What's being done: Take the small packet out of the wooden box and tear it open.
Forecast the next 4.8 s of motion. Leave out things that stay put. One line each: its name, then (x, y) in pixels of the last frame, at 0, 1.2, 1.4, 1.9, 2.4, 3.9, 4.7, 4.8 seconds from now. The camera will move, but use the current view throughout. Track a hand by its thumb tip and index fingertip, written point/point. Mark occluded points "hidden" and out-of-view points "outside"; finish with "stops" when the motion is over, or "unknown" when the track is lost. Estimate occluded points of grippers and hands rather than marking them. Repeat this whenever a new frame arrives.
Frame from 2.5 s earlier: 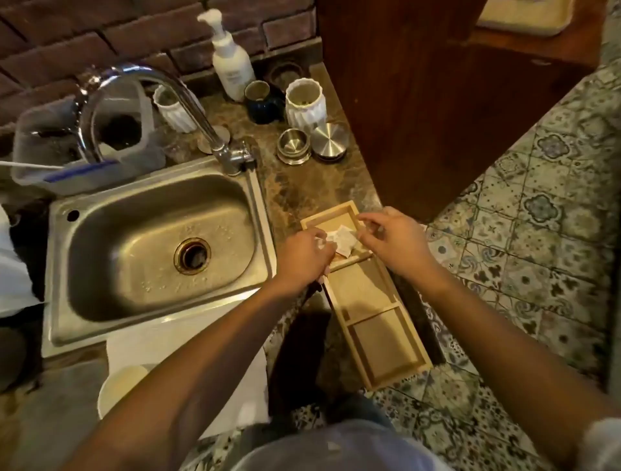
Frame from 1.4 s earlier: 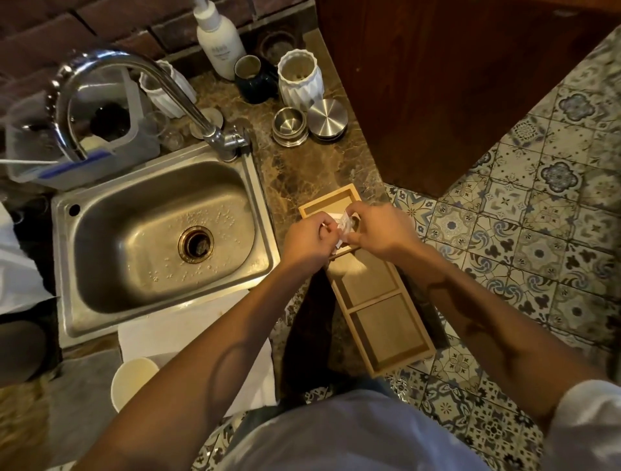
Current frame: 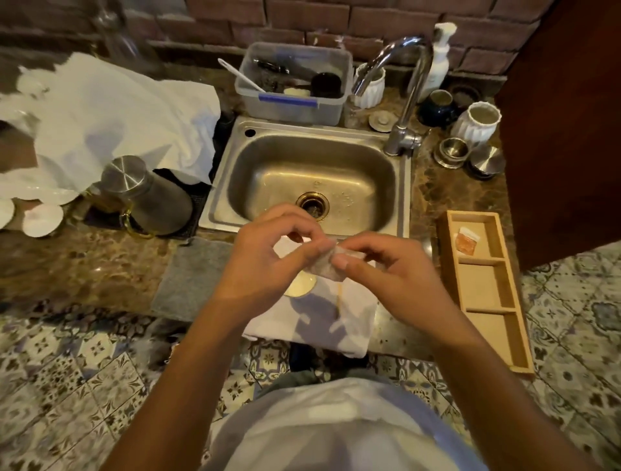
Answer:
small orange and white packet: (330, 262) (304, 254) (303, 269) (302, 260) (301, 285) (296, 296) (294, 287) (293, 288)
left hand: (330, 243)/(328, 239) (298, 244)/(305, 239) (295, 238)/(300, 240) (302, 243)/(304, 251) (316, 261)/(314, 252) (302, 276)/(307, 283) (299, 264)/(306, 274) (301, 267)/(307, 277)
right hand: (336, 260)/(328, 253) (322, 247)/(319, 241) (318, 257)/(317, 251) (331, 256)/(319, 246) (321, 275)/(315, 264) (311, 281)/(309, 284) (308, 269)/(308, 272) (309, 272)/(311, 276)

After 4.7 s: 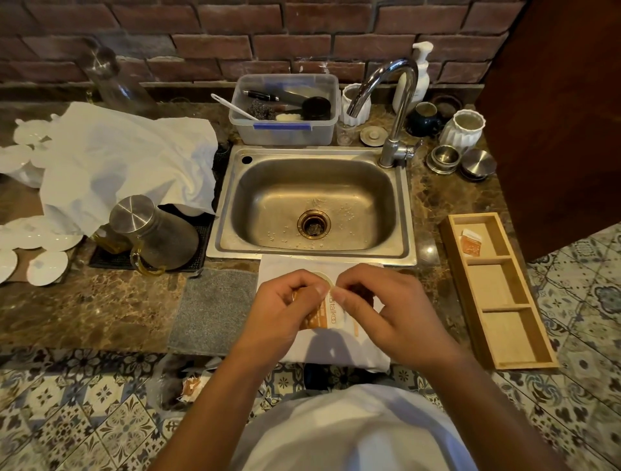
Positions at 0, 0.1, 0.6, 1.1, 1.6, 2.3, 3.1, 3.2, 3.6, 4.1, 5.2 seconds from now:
small orange and white packet: (325, 311) (324, 312) (322, 319) (340, 311) (359, 301) (355, 263) (355, 269) (359, 265) (361, 273) (351, 268) (358, 279)
left hand: (327, 286)/(336, 297) (329, 289)/(337, 299) (332, 304)/(335, 312) (345, 296)/(351, 302) (360, 278)/(366, 287) (366, 262)/(374, 275) (365, 260)/(379, 289) (372, 265)/(384, 285) (377, 274)/(374, 302) (369, 269)/(380, 298) (381, 280)/(386, 307)
right hand: (337, 291)/(336, 294) (338, 294)/(339, 298) (339, 305)/(341, 307) (354, 300)/(357, 309) (369, 281)/(369, 292) (382, 267)/(379, 277) (381, 271)/(381, 281) (388, 268)/(383, 280) (391, 281)/(386, 277) (380, 278)/(380, 267) (384, 289)/(379, 298)

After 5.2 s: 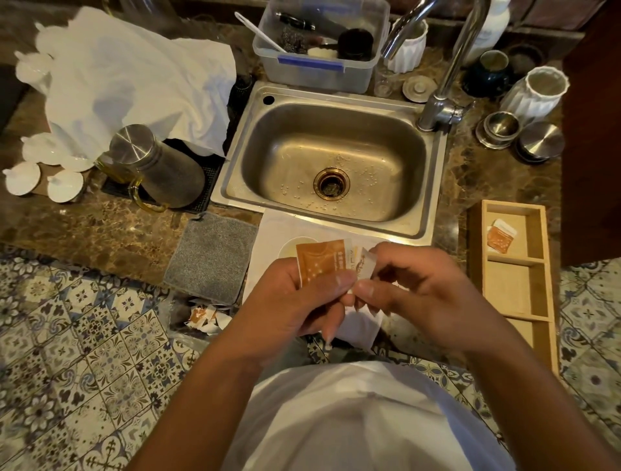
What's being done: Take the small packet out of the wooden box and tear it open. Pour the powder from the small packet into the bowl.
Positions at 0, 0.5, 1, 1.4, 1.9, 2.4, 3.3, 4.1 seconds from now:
small orange and white packet: (329, 264) (320, 254) (309, 249) (325, 257) (334, 260) (333, 263) (335, 258) (325, 262)
white packet strip: hidden hidden (426, 213) (414, 256) (418, 291) hidden hidden hidden
left hand: (356, 270)/(350, 303) (345, 256)/(348, 285) (330, 247)/(340, 281) (309, 240)/(351, 286) (327, 247)/(346, 290) (330, 251)/(345, 293) (327, 244)/(347, 284) (321, 265)/(326, 272)
right hand: (357, 281)/(352, 288) (357, 263)/(356, 267) (408, 227)/(412, 244) (407, 263)/(406, 277) (419, 299)/(417, 310) (419, 303)/(423, 318) (352, 271)/(354, 276) (333, 273)/(339, 278)

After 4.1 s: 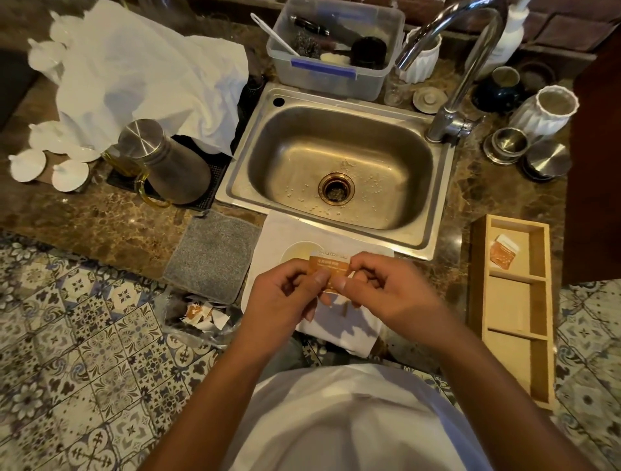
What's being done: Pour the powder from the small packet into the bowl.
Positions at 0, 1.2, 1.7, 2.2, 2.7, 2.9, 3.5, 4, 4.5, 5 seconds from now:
small orange and white packet: (330, 270) (311, 292) (311, 292) (310, 291) (310, 292) (311, 291) (308, 291) (308, 290) stops
left hand: (325, 273)/(330, 280) (305, 290)/(299, 310) (308, 288)/(297, 311) (304, 288)/(299, 308) (304, 288)/(295, 309) (304, 288)/(297, 311) (302, 287)/(299, 311) (300, 284)/(294, 310) (298, 287)/(298, 305) (295, 286)/(291, 306)
right hand: (337, 281)/(342, 287) (316, 295)/(325, 312) (318, 293)/(325, 311) (316, 292)/(323, 311) (316, 292)/(323, 311) (316, 292)/(320, 311) (317, 291)/(320, 311) (316, 289)/(321, 309) (319, 285)/(324, 307) (319, 282)/(319, 302)

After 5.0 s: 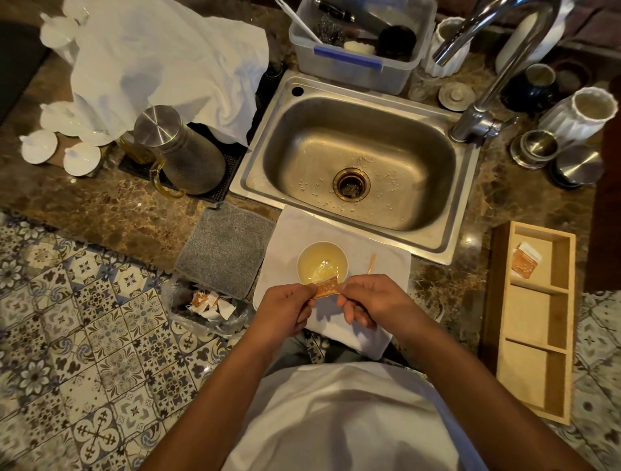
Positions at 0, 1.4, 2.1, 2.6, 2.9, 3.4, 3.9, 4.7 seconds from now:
left hand: (313, 287)/(309, 309) (314, 286)/(316, 312) (313, 281)/(319, 311) (317, 283)/(312, 314) (319, 287)/(319, 314) stops
right hand: (338, 285)/(337, 305) (343, 289)/(343, 308) (338, 285)/(342, 305) (336, 288)/(340, 308) (337, 287)/(338, 306) (333, 288)/(336, 306) (335, 282)/(339, 305) (327, 295)/(339, 314)

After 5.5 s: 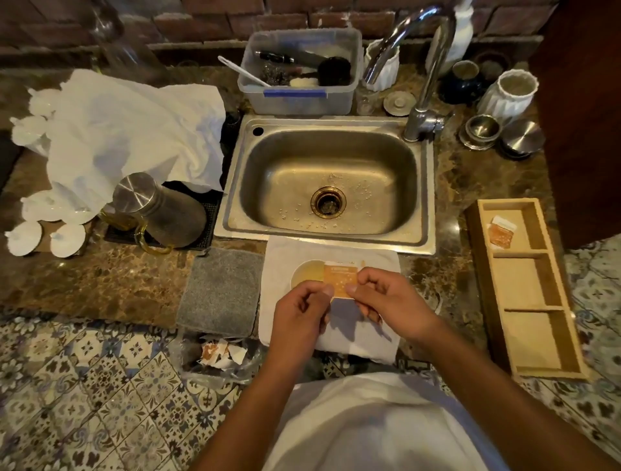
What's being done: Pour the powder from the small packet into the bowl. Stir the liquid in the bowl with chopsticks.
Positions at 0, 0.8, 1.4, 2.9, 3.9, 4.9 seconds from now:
small orange and white packet: (343, 280) (392, 293) (423, 306) (433, 306) (426, 307) hidden
thin wooden chopstick: (357, 272) (357, 272) (357, 272) (357, 272) (357, 272) (322, 267)
left hand: (327, 288)/(334, 298) (373, 292)/(372, 307) (419, 309)/(416, 328) (419, 286)/(421, 284) (289, 279)/(285, 297) (289, 279)/(286, 293)
right hand: (349, 284)/(357, 298) (395, 313)/(387, 327) (434, 312)/(429, 326) (441, 297)/(446, 307) (352, 311)/(368, 306) (349, 269)/(350, 272)

